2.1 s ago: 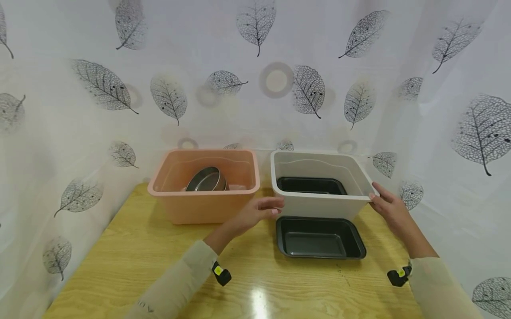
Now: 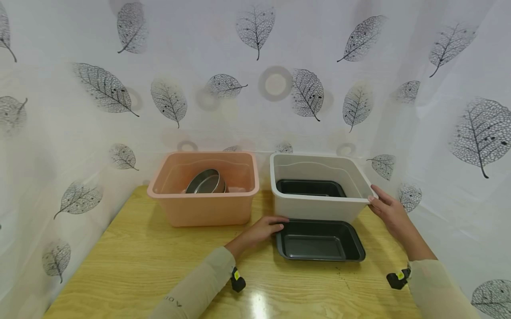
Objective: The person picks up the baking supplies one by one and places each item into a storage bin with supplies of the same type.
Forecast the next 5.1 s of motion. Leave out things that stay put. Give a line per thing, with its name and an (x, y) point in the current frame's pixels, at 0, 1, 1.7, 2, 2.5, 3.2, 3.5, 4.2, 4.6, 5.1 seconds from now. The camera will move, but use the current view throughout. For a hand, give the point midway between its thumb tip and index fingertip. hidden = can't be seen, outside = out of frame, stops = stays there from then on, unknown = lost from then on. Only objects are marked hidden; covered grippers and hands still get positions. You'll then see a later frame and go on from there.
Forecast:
dark rectangular loaf pan: (320, 241) (321, 242) (322, 236) (324, 231) (326, 217) (324, 184) (321, 174) (318, 172) (317, 179) (315, 183)
left hand: (287, 224) (287, 224) (284, 213) (284, 207) (286, 192) (285, 168) (284, 159) (288, 156) (292, 162) (294, 165)

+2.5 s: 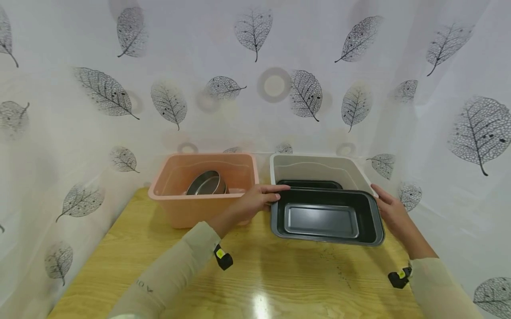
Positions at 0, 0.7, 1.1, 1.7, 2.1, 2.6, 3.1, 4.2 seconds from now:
dark rectangular loaf pan: (326, 216) (323, 184) (320, 174) (318, 172) (316, 179) (314, 183) (316, 184) (312, 189)
left hand: (286, 192) (284, 168) (283, 160) (287, 156) (292, 162) (294, 165) (298, 168) unknown

